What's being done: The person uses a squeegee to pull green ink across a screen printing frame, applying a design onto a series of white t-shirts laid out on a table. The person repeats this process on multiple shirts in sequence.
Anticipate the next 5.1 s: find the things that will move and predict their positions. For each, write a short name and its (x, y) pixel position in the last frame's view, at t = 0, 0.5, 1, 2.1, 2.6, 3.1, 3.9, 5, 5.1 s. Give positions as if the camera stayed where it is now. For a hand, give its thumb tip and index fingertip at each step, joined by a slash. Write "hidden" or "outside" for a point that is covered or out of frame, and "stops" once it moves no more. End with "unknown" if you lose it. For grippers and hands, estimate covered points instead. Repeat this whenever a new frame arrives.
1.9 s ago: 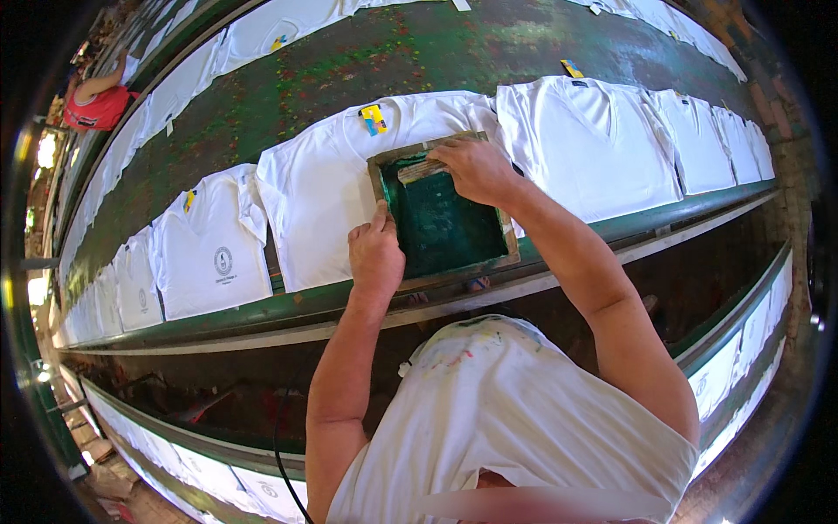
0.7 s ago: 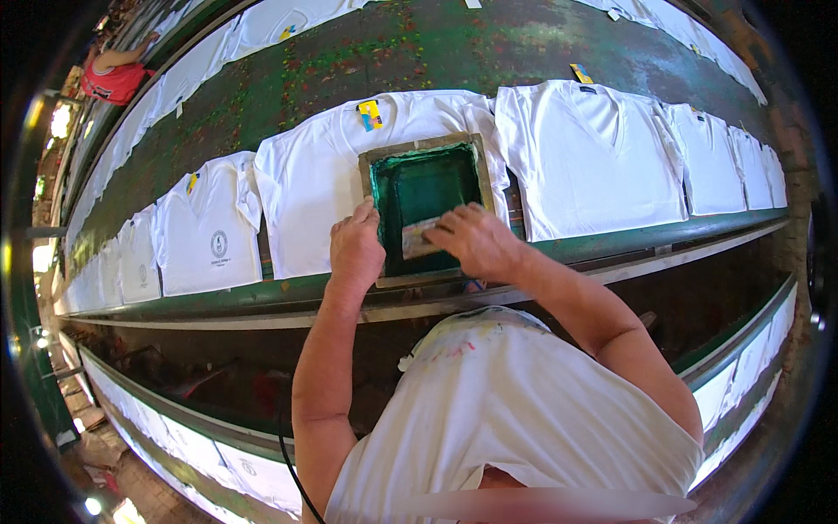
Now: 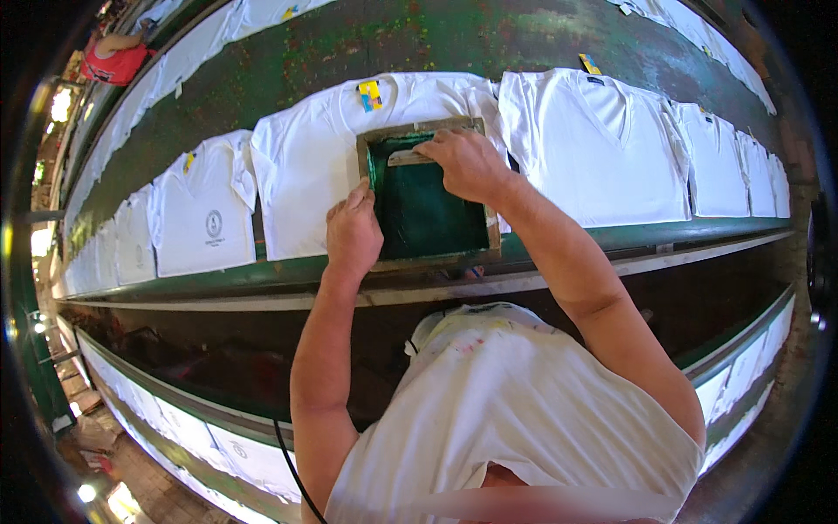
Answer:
wooden screen printing frame with green ink: (427, 193) (432, 189) (430, 185) (603, 179) (649, 192) (637, 186) stops
paint-stained squeegee: (418, 156) (428, 221) (433, 249) (604, 244) (656, 245) (646, 238) (643, 239) (653, 232) (655, 229)
left hand: (367, 212)/(370, 193) (373, 209)/(374, 190) (382, 205)/(375, 177) (560, 195)/(564, 178) (622, 209)/(630, 195) (609, 207)/(614, 194) (605, 206)/(608, 195) (597, 171)/(611, 123) (597, 173)/(609, 123)
right hand: (447, 161)/(420, 146) (459, 230)/(433, 215) (452, 264)/(440, 236) (640, 215)/(642, 195) (681, 219)/(681, 203) (668, 213)/(670, 195) (666, 213)/(668, 196) (662, 252)/(657, 231) (662, 246)/(657, 226)

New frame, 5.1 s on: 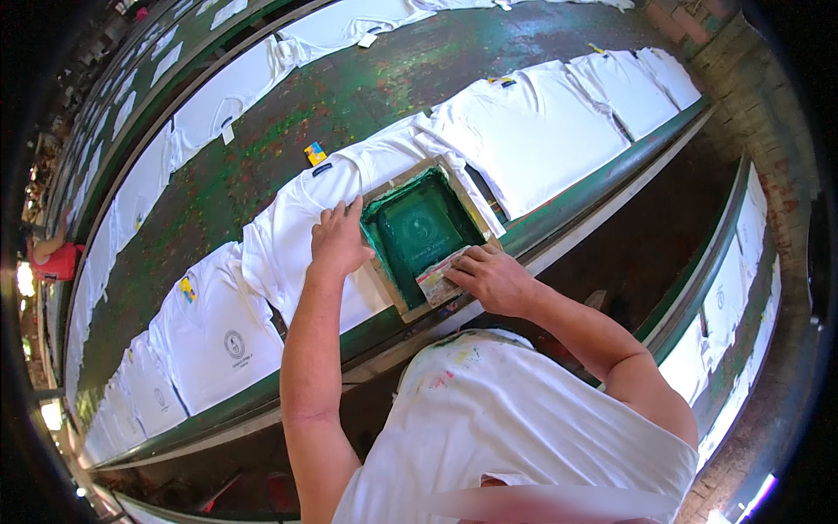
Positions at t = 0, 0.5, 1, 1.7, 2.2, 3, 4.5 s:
wooden screen printing frame with green ink: (424, 236) (430, 236) (428, 236) (422, 239) (421, 238) (428, 235) (466, 188)
paint-stained squeegee: (448, 276) (453, 202) (420, 202) (415, 218) (438, 263) (426, 249) (507, 244)
left hand: (367, 255)/(358, 198) (373, 234)/(372, 198) (371, 237)/(372, 200) (364, 260)/(358, 204) (363, 259)/(359, 205) (365, 250)/(363, 200) (431, 238)/(425, 219)
right hand: (469, 288)/(451, 271) (465, 221)/(466, 206) (437, 213)/(431, 201) (438, 213)/(417, 212) (461, 261)/(435, 259) (457, 243)/(426, 244) (526, 197)/(520, 170)

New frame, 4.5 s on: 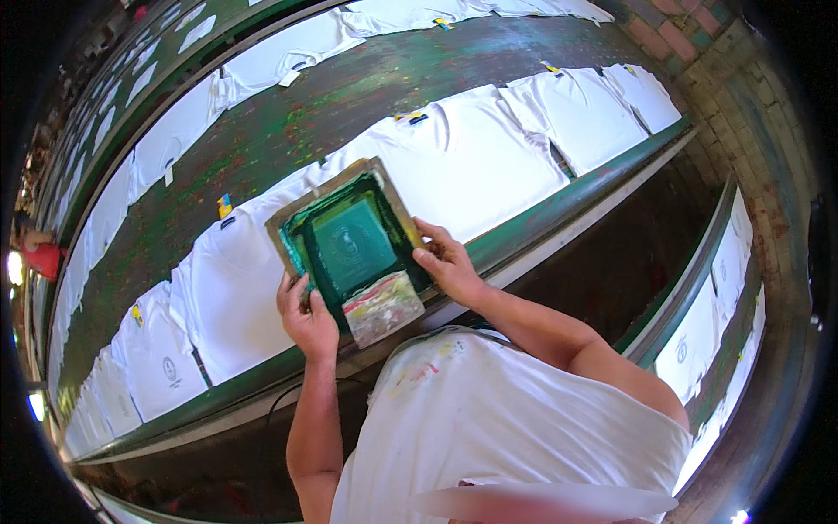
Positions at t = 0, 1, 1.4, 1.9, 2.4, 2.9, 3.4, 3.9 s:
wooden screen printing frame with green ink: (350, 245) (498, 180) (491, 178) (490, 180) (488, 180) (481, 183) (490, 177) (494, 181)
paint-stained squeegee: (382, 308) (530, 219) (524, 219) (523, 222) (522, 222) (524, 215) (514, 204) (486, 153)
left hand: (315, 295)/(307, 276) (473, 216)/(473, 202) (465, 218)/(464, 207) (465, 220)/(462, 209) (463, 221)/(461, 212) (458, 218)/(448, 204) (463, 205)/(450, 186) (451, 207)/(448, 191)
right hand: (416, 253)/(416, 221) (546, 188)/(542, 170) (540, 188)/(536, 169) (544, 188)/(536, 172) (544, 189)/(536, 172) (546, 192)/(541, 170) (539, 208)/(521, 194) (510, 151)/(491, 142)

